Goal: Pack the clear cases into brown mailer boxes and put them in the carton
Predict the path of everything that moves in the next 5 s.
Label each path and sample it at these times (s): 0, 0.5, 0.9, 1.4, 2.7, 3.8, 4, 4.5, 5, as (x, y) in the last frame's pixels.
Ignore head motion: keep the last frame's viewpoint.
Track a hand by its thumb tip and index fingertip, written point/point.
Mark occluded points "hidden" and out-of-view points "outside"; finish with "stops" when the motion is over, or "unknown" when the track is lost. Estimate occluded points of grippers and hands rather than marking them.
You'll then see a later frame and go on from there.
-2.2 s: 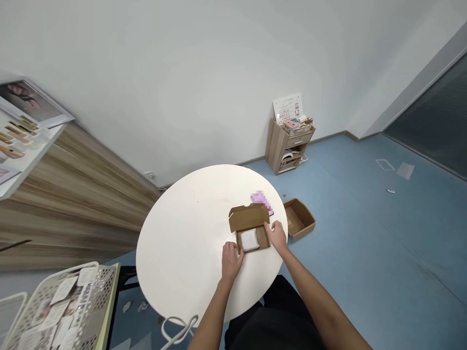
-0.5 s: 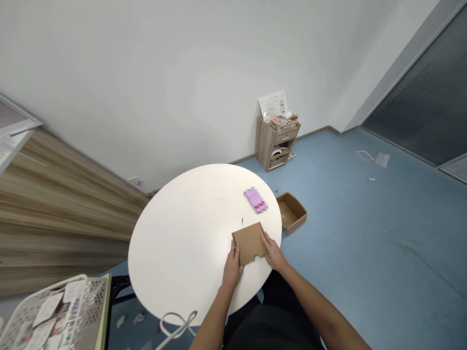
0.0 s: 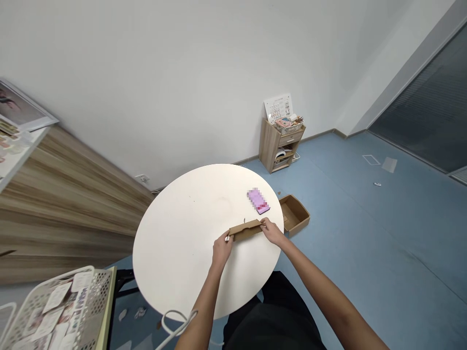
brown mailer box: (246, 230) (244, 223) (244, 224) (242, 223) (321, 192) (284, 207) (280, 209) (280, 209) hidden
left hand: (231, 237)/(232, 231) (228, 222)/(228, 225) (228, 226)/(228, 225) (232, 236)/(231, 218) (302, 216)/(296, 210) (286, 223)/(283, 219) (289, 223)/(285, 218) (311, 214)/(310, 210) (286, 246)/(283, 239)
right hand: (262, 227)/(259, 223) (256, 215)/(259, 214) (258, 220)/(257, 215) (257, 231)/(251, 213) (324, 197)/(317, 192) unknown

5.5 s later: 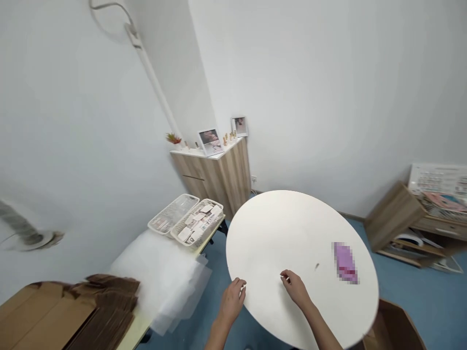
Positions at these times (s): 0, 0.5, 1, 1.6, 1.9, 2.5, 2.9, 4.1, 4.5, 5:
clear plastic case: hidden hidden hidden (176, 227) (169, 219) (201, 216) (243, 222) (283, 255) stops
left hand: (244, 287)/(248, 287) (186, 264)/(191, 261) (179, 239)/(175, 232) (178, 240)/(175, 231) (170, 231)/(168, 226) (196, 215)/(201, 213) (241, 219)/(245, 217) (222, 237)/(224, 232) (193, 245)/(190, 238) (192, 245)/(189, 239)
right hand: (284, 278)/(281, 278) (230, 254)/(228, 257) (183, 224)/(183, 222) (177, 223)/(178, 222) (168, 214)/(167, 213) (198, 218)/(201, 213) (243, 222)/(243, 218) (260, 230)/(260, 228) (201, 229)/(200, 227) (195, 233)/(195, 235)

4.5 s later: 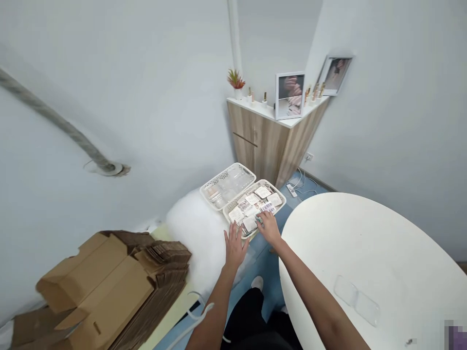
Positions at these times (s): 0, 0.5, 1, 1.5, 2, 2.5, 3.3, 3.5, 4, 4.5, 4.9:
clear plastic case: (357, 299) (357, 299) (357, 299) (357, 299) (357, 299) (360, 292) (374, 303) (371, 300) (381, 275) (385, 279) (385, 279)
press-on nail card: (250, 225) (247, 224) (340, 245) (373, 304) (369, 297) (371, 299) hidden hidden hidden hidden hidden
left hand: (247, 237)/(244, 226) (246, 237)/(242, 225) (301, 256)/(303, 240) (340, 298)/(344, 279) (340, 304)/(347, 290) (339, 281)/(333, 266) (373, 337)/(381, 319) (369, 329)/(382, 315) (356, 289)/(360, 282) (281, 292)/(283, 284) (216, 305)/(215, 290)
right hand: (258, 221)/(256, 216) (249, 220)/(248, 222) (346, 252)/(341, 248) (381, 317)/(368, 306) (375, 312)/(363, 301) (386, 316)/(381, 300) (378, 335)/(374, 306) (378, 331)/(375, 303) (391, 301)/(381, 279) (320, 275)/(312, 264) (237, 282)/(232, 269)

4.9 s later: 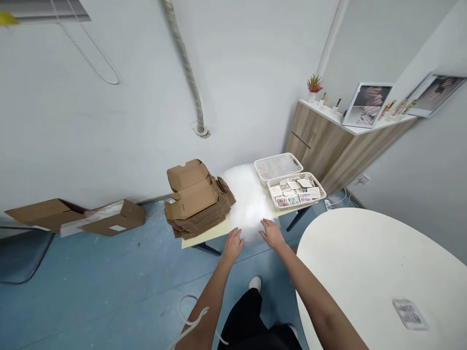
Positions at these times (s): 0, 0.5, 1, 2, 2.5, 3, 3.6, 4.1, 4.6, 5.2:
clear plastic case: (409, 314) (409, 314) (409, 314) (409, 314) (409, 314) (409, 314) (404, 302) (345, 296) (348, 304) (345, 300)
white foam wrap sheet: (247, 200) (247, 200) (244, 199) (368, 289) (368, 286) (386, 291) (386, 291) (386, 291) (384, 310) (374, 302)
left hand: (241, 238)/(243, 229) (249, 217)/(247, 206) (250, 215)/(247, 206) (356, 319)/(369, 328) (331, 293)/(341, 300) (324, 295)/(340, 284) (325, 289)/(343, 290) (323, 290)/(328, 295) (328, 298)/(329, 302) (326, 284)/(328, 285)
right hand: (262, 231)/(260, 222) (250, 199)/(247, 195) (253, 193)/(250, 194) outside (367, 349)/(358, 340) (395, 318)/(409, 314) (398, 312)/(415, 304) (348, 313)/(348, 291) (357, 339)/(352, 329) (358, 321)/(356, 322)

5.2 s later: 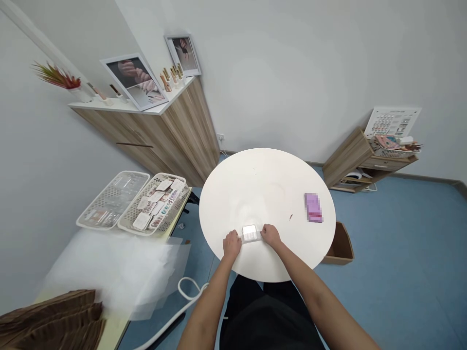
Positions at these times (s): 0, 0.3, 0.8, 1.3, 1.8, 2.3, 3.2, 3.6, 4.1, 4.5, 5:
clear plastic case: (250, 232) (250, 231) (249, 230) (246, 223) (247, 217) hidden hidden hidden hidden hidden hidden
white foam wrap sheet: (250, 222) (248, 220) (250, 219) (246, 213) (247, 212) (251, 219) (263, 221) (263, 221) (255, 221) (251, 223) (257, 216)
left hand: (237, 238)/(239, 237) (244, 246)/(255, 237) (243, 240)/(251, 230) (244, 226)/(248, 220) (243, 213)/(243, 213) (251, 231)/(253, 217) (258, 220)/(257, 212) (258, 237)/(265, 223) (256, 237)/(263, 226) (245, 228)/(242, 225) (255, 225)/(258, 224)
right hand: (264, 232)/(263, 234) (263, 232)/(261, 232) (256, 237)/(251, 231) (253, 223)/(251, 222) (251, 215)/(251, 211) (252, 232)/(249, 218) (267, 222)/(268, 217) (276, 226)/(281, 221) (264, 231)/(259, 223) (264, 236)/(256, 226) (263, 236)/(256, 225)

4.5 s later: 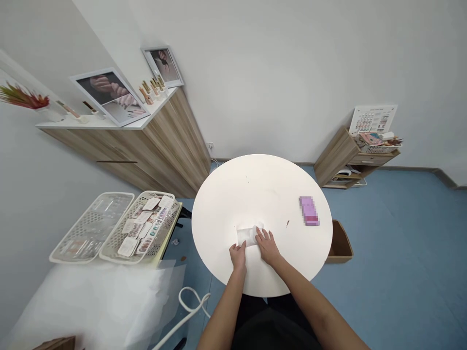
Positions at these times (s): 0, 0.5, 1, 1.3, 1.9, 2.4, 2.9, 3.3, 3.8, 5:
white foam wrap sheet: (248, 235) (253, 227) (253, 226) (251, 225) (249, 219) (260, 209) stops
flat brown mailer blank: hidden hidden hidden hidden hidden hidden outside outside outside (24, 311)
left hand: (242, 242)/(239, 238) (253, 237)/(255, 235) (254, 243)/(258, 230) (253, 230)/(255, 222) (250, 237)/(252, 224) (256, 226)/(257, 212) (171, 305)/(174, 291) outside outside outside
right hand: (263, 247)/(254, 237) (262, 248)/(254, 236) (263, 242)/(255, 233) (258, 228)/(252, 224) (253, 218)/(251, 213) (263, 221)/(257, 212) (205, 248)/(199, 248) outside outside (70, 311)/(62, 311)

